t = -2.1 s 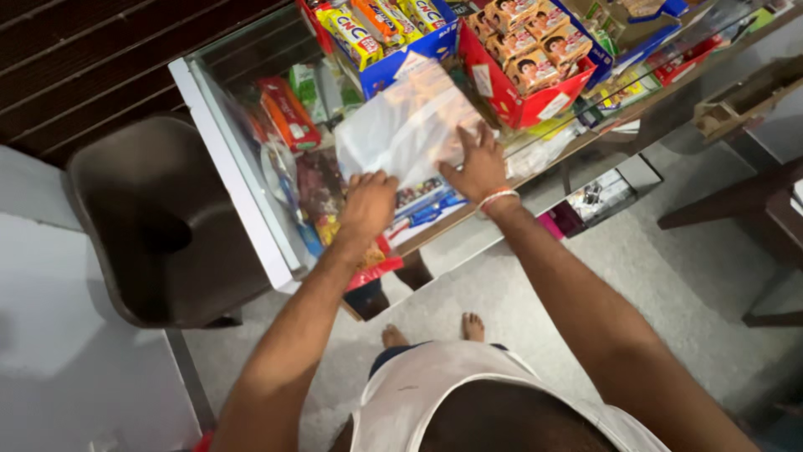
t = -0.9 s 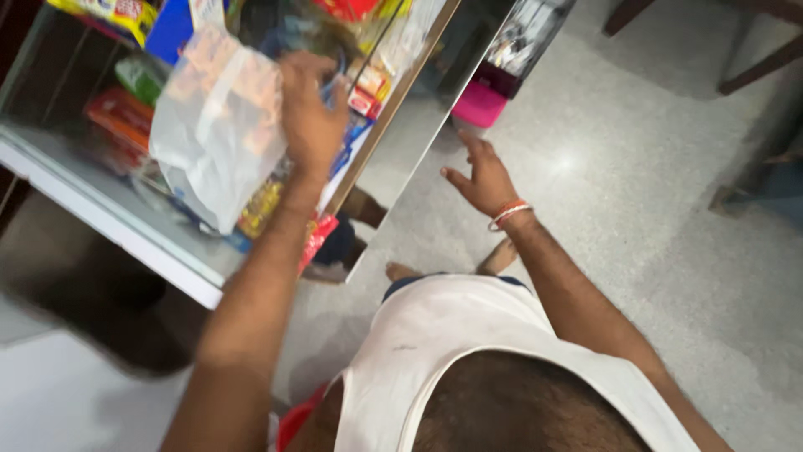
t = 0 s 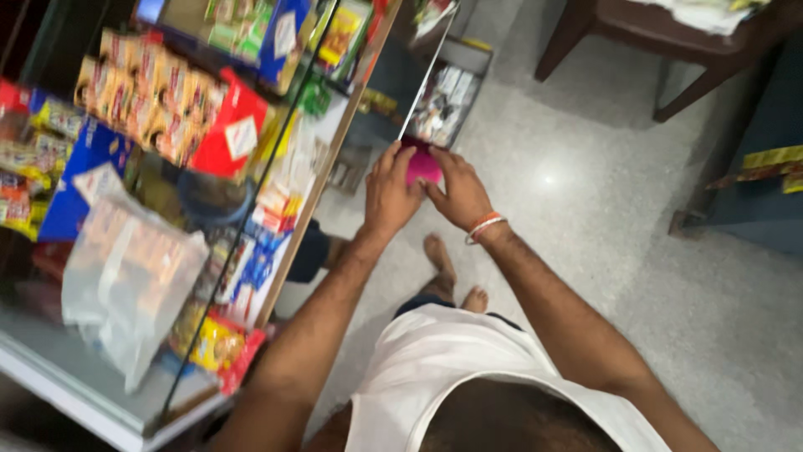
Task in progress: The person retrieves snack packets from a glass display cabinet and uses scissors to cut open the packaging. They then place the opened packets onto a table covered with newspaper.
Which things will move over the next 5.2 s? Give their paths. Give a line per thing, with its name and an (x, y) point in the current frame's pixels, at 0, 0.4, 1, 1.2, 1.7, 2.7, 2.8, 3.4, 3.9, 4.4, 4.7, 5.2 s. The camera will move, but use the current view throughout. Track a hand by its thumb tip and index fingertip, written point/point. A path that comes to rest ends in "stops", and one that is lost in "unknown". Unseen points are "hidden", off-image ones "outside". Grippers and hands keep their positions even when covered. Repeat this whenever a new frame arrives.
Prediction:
left hand: (418, 183)/(410, 149) (449, 71)/(450, 25) outside outside outside (457, 143)/(422, 119) (455, 148)/(419, 125) (408, 175)/(377, 166) (274, 207)/(268, 212) (238, 185)/(205, 208) (258, 180)/(226, 197) (443, 200)/(426, 206)
right hand: (424, 183)/(433, 147) (457, 66)/(468, 21) outside outside outside (456, 138)/(425, 106) (455, 146)/(423, 115) (424, 173)/(398, 142) (393, 199)/(376, 173) (349, 193)/(333, 172) (395, 188)/(382, 167) (449, 198)/(448, 172)

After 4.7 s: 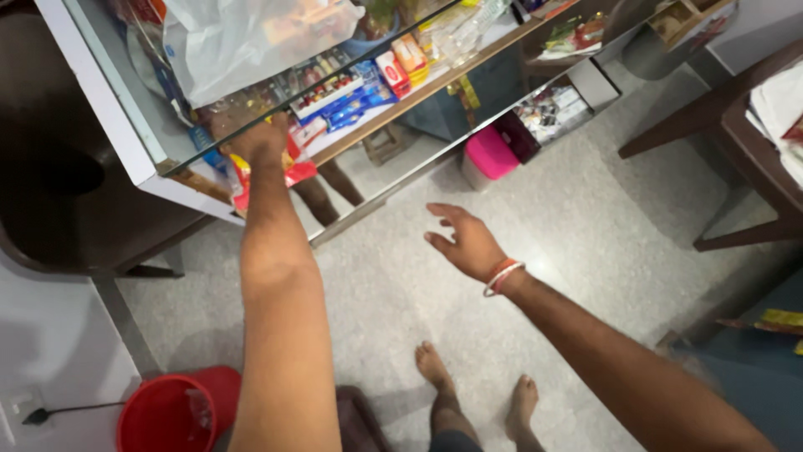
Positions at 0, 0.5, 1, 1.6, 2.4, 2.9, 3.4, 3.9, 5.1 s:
translucent plastic bag of biscuit packs: (257, 40) (257, 40) (257, 40) (257, 40) outside (594, 105) outside outside outside
large brass-handled scissors: hidden (430, 245) (757, 391) (767, 352) (676, 324) outside outside outside hidden
left hand: (282, 109)/(234, 96) (449, 277)/(430, 271) outside/(712, 416) (585, 269)/(575, 256) (129, 1)/(163, 35) (675, 80)/(627, 38) outside outside unknown
right hand: (427, 237)/(429, 206) (476, 291)/(487, 263) (715, 378)/(704, 347) (746, 354)/(733, 328) (659, 316)/(654, 302) outside outside outside outside

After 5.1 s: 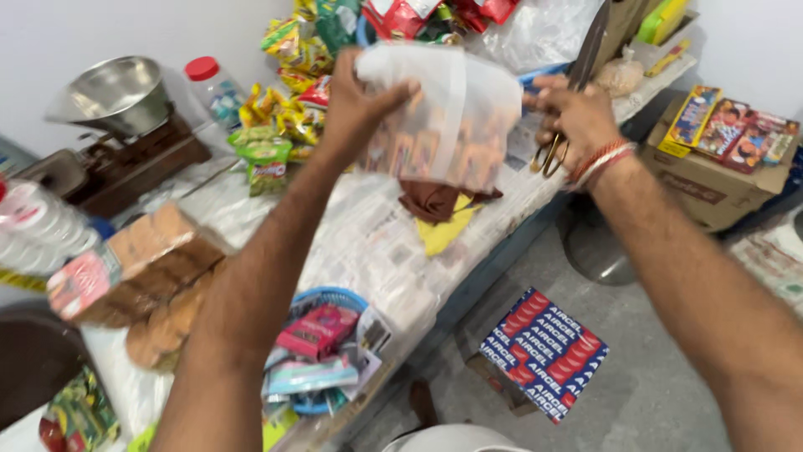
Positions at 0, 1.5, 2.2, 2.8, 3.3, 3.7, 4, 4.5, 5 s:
large brass-handled scissors: (573, 94) (433, 235) outside outside outside outside outside outside outside
left hand: (413, 84)/(382, 52) (450, 242)/(450, 230) outside outside outside outside outside outside outside
right hand: (543, 94)/(538, 84) (449, 261)/(447, 249) outside outside outside outside outside outside outside

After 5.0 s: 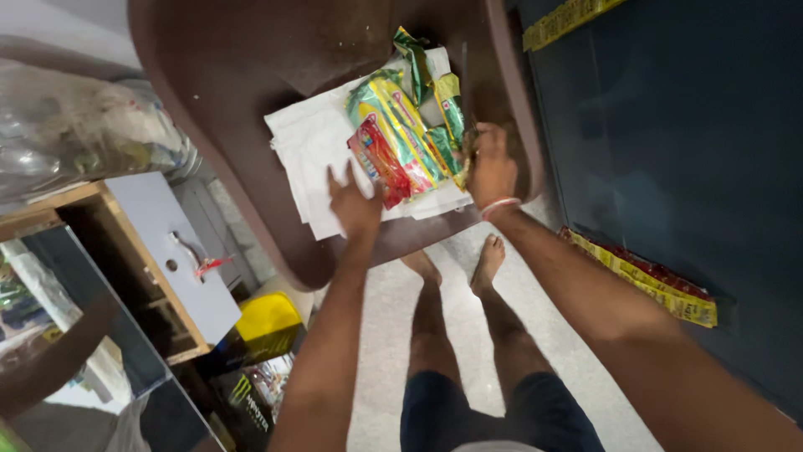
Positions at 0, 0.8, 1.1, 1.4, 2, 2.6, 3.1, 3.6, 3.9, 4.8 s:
large brass-handled scissors: (468, 126) (457, 119) (487, 131) (537, 158) (549, 172) (521, 194) (537, 201) (578, 192) (637, 200) outside
red and orange snack packet: (378, 161) (369, 131) (390, 168) (431, 169) (455, 157) (397, 215) (394, 214) (386, 224) (393, 237) outside
dark green foil snack packet: (414, 65) (414, 65) (414, 65) (414, 65) (456, 75) (387, 141) (398, 137) (361, 153) (375, 148) outside
green and gold foil snack packet: (449, 126) (454, 110) (472, 123) (503, 152) (511, 157) (482, 180) (495, 187) (518, 189) (550, 192) outside
green and yellow striped special-offer pack: (399, 129) (399, 129) (399, 129) (399, 129) (399, 129) (399, 129) (407, 154) (379, 168) (402, 193) outside
left hand: (379, 179)/(342, 156) (417, 129)/(363, 122) (400, 137)/(381, 117) (440, 137)/(406, 97) (466, 132)/(468, 122) (385, 170)/(383, 176) (383, 167)/(388, 171) (366, 184)/(363, 182) (378, 184)/(377, 188) outside
right hand: (458, 149)/(477, 139) (463, 149)/(471, 139) (482, 160)/(491, 157) (511, 184)/(521, 186) (515, 198)/(529, 206) (487, 221)/(507, 228) (503, 224)/(523, 230) (546, 219)/(566, 224) (605, 229)/(626, 234) outside

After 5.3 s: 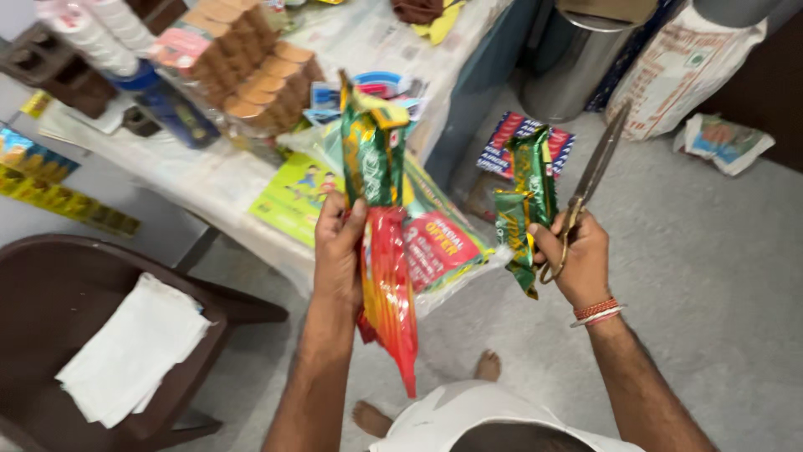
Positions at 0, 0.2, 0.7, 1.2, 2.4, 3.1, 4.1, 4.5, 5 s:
large brass-handled scissors: (583, 195) (628, 140) outside outside outside outside outside hidden hidden
red and orange snack packet: (389, 295) (459, 223) (443, 32) (362, 3) (372, 27) (367, 16) (364, 3) (364, 3) hidden
dark green foil snack packet: (373, 144) (444, 77) outside outside outside outside outside outside hidden
green and gold foil snack packet: (528, 201) (571, 158) (517, 6) outside outside outside outside outside hidden
green and yellow striped special-offer pack: (427, 226) (527, 149) outside outside (320, 25) (316, 43) (316, 43) (316, 43) hidden
left hand: (360, 202)/(357, 208) (432, 132)/(427, 143) outside outside (337, 3)/(329, 10) (354, 7)/(318, 14) outside (335, 4)/outside (297, 331)/(265, 340)
right hand: (533, 226)/(555, 230) (578, 176)/(600, 178) (530, 19)/(543, 12) outside outside outside outside (340, 8)/outside (312, 320)/(280, 323)

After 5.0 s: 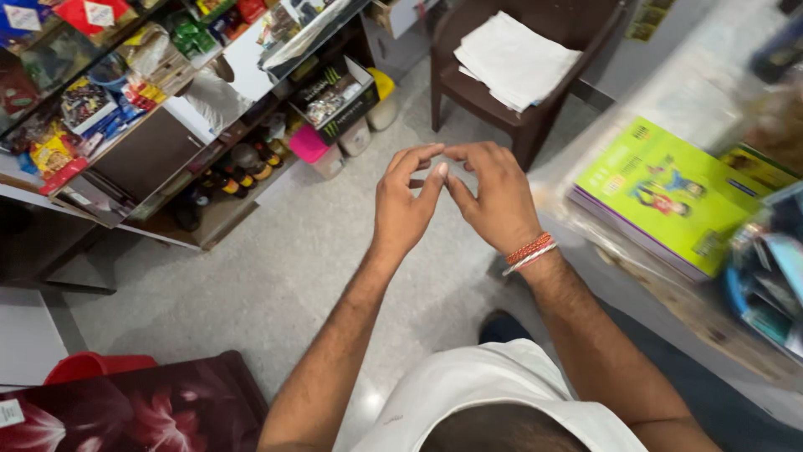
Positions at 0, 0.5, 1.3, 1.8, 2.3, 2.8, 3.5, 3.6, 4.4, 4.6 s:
shallow green-edged box with colourful sachets: hidden (164, 19) (164, 19) (203, 36) (201, 11) (201, 8) (185, 16) (185, 18) (203, 36) (206, 36)
yellow sachet: hidden (163, 18) (163, 18) (202, 34) outside outside (195, 5) (194, 7) (185, 11) (186, 13)
left hand: (443, 167)/(442, 145) (256, 114)/(254, 103) (212, 76)/(225, 89) (247, 95)/(254, 99) (254, 97)/(257, 100) (252, 90)/(255, 95) (245, 98)/(247, 101) (244, 99)/(247, 102) (246, 93)/(252, 95) (247, 93)/(255, 95)
right hand: (449, 179)/(450, 153) (251, 113)/(253, 95) (218, 56)/(228, 49) (242, 54)/(254, 50) (259, 68)/(255, 44) (276, 37)/(285, 42) (269, 55)/(273, 56) (267, 57)/(271, 57) (258, 67)/(261, 68) (258, 68)/(261, 69)

